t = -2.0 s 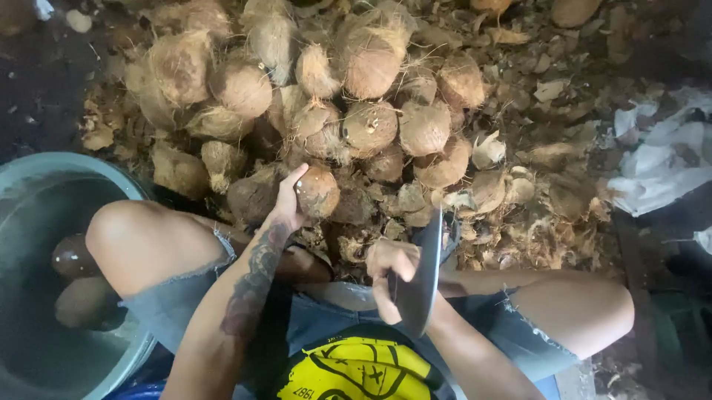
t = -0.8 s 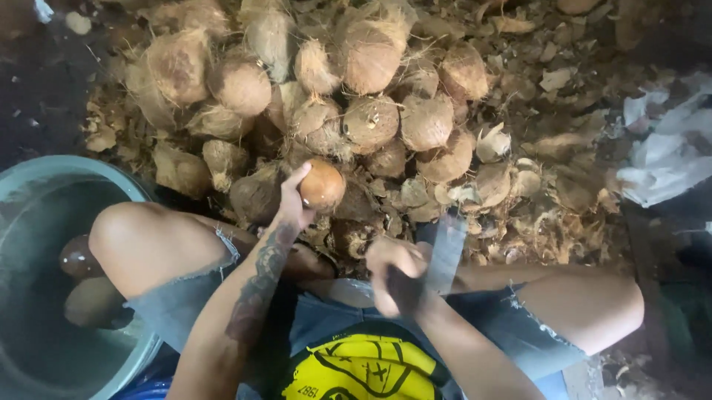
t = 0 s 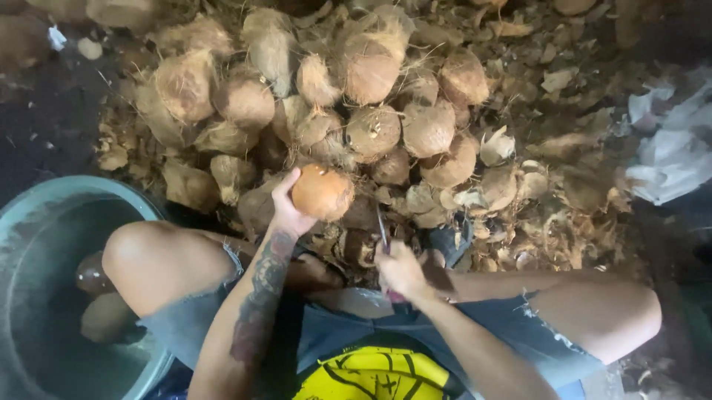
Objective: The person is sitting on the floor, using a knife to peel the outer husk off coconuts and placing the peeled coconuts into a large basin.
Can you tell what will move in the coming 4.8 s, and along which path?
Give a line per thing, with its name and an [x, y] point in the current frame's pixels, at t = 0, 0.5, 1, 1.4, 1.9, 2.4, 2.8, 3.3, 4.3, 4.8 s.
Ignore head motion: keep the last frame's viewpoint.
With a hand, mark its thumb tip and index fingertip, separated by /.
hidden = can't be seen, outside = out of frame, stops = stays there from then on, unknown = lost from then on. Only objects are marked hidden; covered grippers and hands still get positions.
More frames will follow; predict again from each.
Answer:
curved machete knife: [383, 231] [388, 239] [373, 239] [375, 217] [368, 218] [439, 266] [358, 224] [383, 238] [390, 216] [375, 220]
left hand: [301, 169]/[317, 166] [302, 168]/[328, 169] [309, 170]/[322, 171] [299, 166]/[317, 168] [296, 166]/[315, 162] [307, 169]/[320, 174] [312, 161]/[327, 167] [304, 163]/[325, 162] [316, 173]/[333, 173] [322, 172]/[340, 162]
right hand: [379, 260]/[377, 267] [381, 254]/[385, 271] [357, 259]/[367, 263] [354, 256]/[358, 249] [388, 254]/[388, 257] [373, 273]/[373, 266] [364, 265]/[368, 269] [373, 260]/[374, 273] [374, 251]/[375, 264] [378, 255]/[382, 259]

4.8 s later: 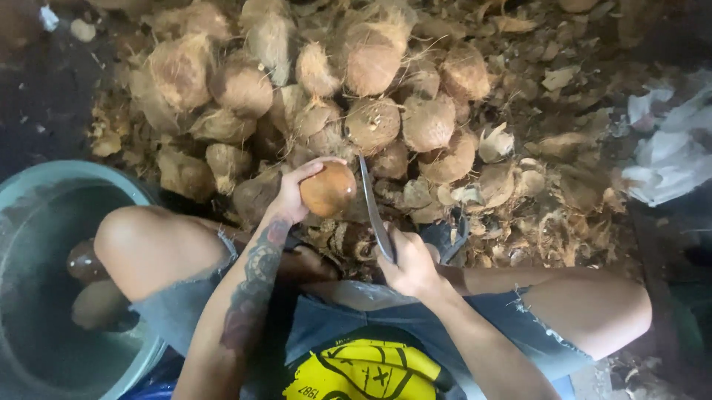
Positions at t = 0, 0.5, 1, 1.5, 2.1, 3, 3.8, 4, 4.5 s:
curved machete knife: [375, 217] [372, 219] [369, 216] [375, 207] [364, 201] [377, 189] [389, 194] [367, 196] [385, 196]
smooth brown coconut with white nicks: [328, 189] [326, 188] [331, 190] [334, 186] [342, 191] [344, 196] [336, 197] [336, 204] [320, 180]
left hand: [322, 168]/[340, 158] [308, 159]/[328, 162] [307, 159]/[332, 163] [308, 157]/[338, 163] [341, 184]/[343, 167] [344, 200]/[351, 168] [308, 159]/[344, 160] [322, 173]/[338, 180] [289, 155]/[316, 163]
right hand: [377, 252]/[381, 256] [372, 258]/[375, 244] [366, 252]/[376, 247] [373, 232]/[378, 243] [356, 227]/[369, 183] [368, 206]/[374, 192] [381, 202]/[386, 180] [367, 219]/[365, 183] [386, 218]/[371, 186]

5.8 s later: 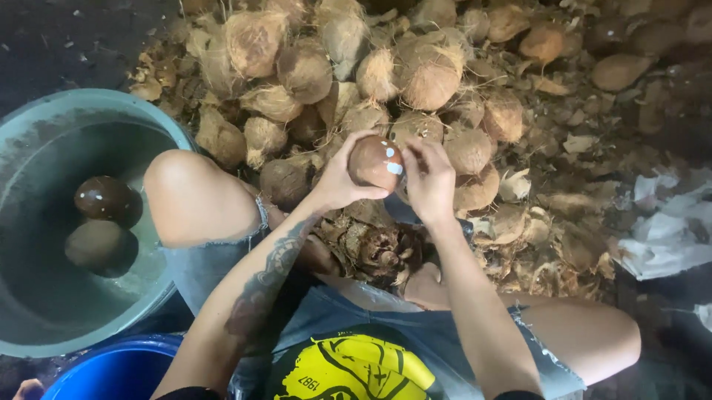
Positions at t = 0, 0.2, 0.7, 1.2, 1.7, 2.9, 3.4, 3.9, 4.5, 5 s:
smooth brown coconut with white nicks: [375, 163] [382, 172] [389, 186] [246, 100] [166, 210] [184, 203] [138, 167] stops
hairy coconut with a fibre tuft: [220, 138] [220, 138] [220, 138] [220, 138] [220, 138] [220, 138] [220, 138] [220, 138] [233, 148] [233, 116]
left hand: [389, 197]/[377, 130] [392, 207]/[390, 146] [392, 216]/[395, 159] [209, 123]/[198, 90] [96, 295]/[86, 296] [92, 297]/[86, 302] [106, 163]/[110, 166] [187, 89]/[183, 84] [226, 126]/[222, 130] [237, 107]/[229, 97]
right hand: [403, 150]/[402, 144] [398, 180]/[396, 174] [428, 189]/[423, 184] [250, 96]/[263, 48] [177, 228]/[148, 205] [176, 182]/[178, 177] [181, 43]/[186, 51] [236, 62]/[240, 59] [312, 70]/[323, 74] [311, 77]/[315, 68]

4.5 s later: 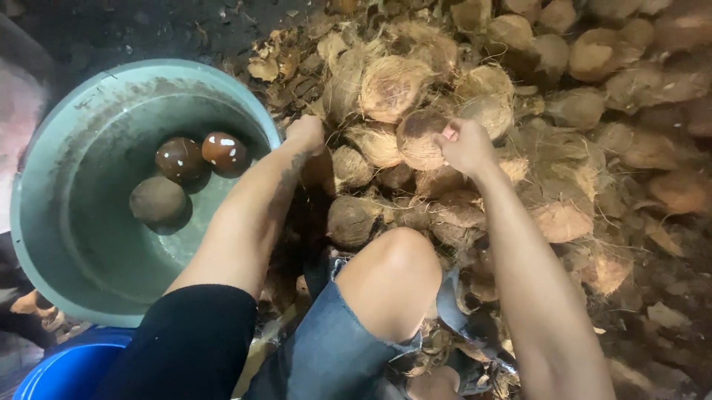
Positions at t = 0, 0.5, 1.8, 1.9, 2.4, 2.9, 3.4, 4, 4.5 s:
hairy coconut with a fibre tuft: [318, 164] [339, 154] [464, 337] [460, 332] [459, 346] [452, 348] [469, 347] [475, 341] [479, 351]
left hand: [322, 139]/[316, 140] [346, 142]/[343, 127] [440, 372]/[475, 305] [443, 370]/[473, 305] [432, 357]/[465, 305] [445, 364]/[465, 320] [457, 369]/[481, 310] [460, 373]/[484, 311] [457, 379]/[490, 313]
right hand: [436, 136]/[444, 143] [441, 164]/[448, 152] [473, 330]/[480, 335] [475, 326]/[482, 330] [480, 338]/[483, 333] [474, 325]/[482, 331] [493, 321]/[497, 322] [505, 307]/[489, 308] [570, 330]/[555, 322]

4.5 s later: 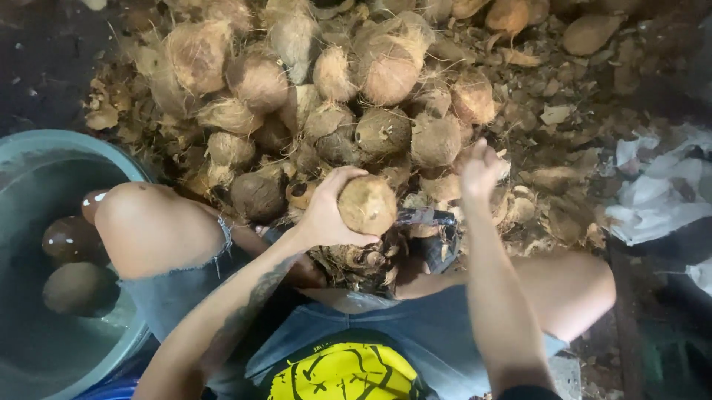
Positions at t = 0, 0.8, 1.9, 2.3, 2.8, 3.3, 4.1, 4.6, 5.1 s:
hairy coconut with a fibre tuft: [367, 206] [339, 178] [347, 199] [367, 223] [358, 224] [364, 228] [378, 212] [352, 190] [337, 196]
left hand: [373, 241]/[365, 175] [347, 208]/[327, 145] [336, 190]/[339, 157] [376, 231]/[378, 181] [379, 232]/[373, 203] [376, 240]/[372, 188] [371, 217]/[376, 179] [361, 205]/[346, 159] [339, 205]/[335, 163]
right hand: [457, 158]/[449, 162] [511, 263]/[506, 255] [442, 178]/[437, 159] [366, 196]/[375, 178] [347, 182]/[355, 182] [358, 159]/[359, 191] [487, 97]/[467, 131] [553, 223]/[548, 224] [481, 186]/[483, 183]

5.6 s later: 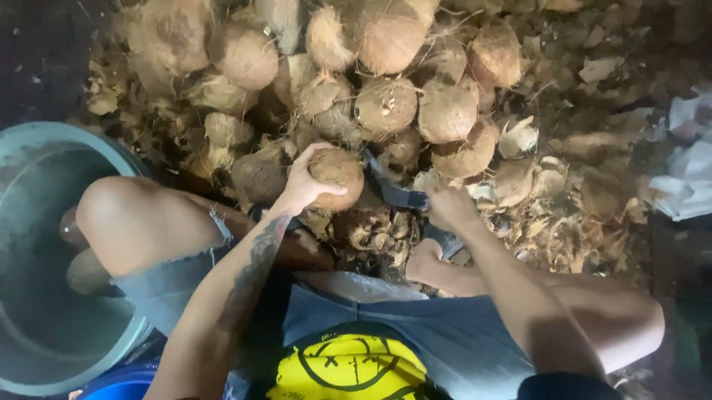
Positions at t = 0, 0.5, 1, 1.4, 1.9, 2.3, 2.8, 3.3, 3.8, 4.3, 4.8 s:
curved machete knife: [400, 196] [422, 217] [393, 243] [324, 209] [346, 211] [333, 210] [362, 215] [350, 218] [365, 219] [332, 227] [364, 222]
hairy coconut with a fibre tuft: [334, 179] [330, 181] [332, 190] [330, 186] [330, 183] [327, 188] [320, 186] [330, 181] [325, 182] [329, 185] [329, 178]
left hand: [349, 196]/[334, 148] [323, 162]/[319, 150] [323, 160]/[322, 161] [318, 156]/[318, 163] [316, 154]/[318, 163] [326, 155]/[317, 157] [323, 164]/[304, 163] [325, 168]/[307, 163] [318, 165]/[313, 167] [322, 163]/[308, 171] [319, 165]/[306, 165]
right hand: [432, 221]/[426, 198] [426, 250]/[425, 248] [394, 271]/[394, 277] [371, 262]/[374, 278] [377, 254]/[384, 263] [371, 246]/[372, 230] [378, 236]/[379, 238] [375, 242]/[377, 245] [385, 234]/[385, 239] [367, 248]/[371, 247] [371, 248]/[375, 254]

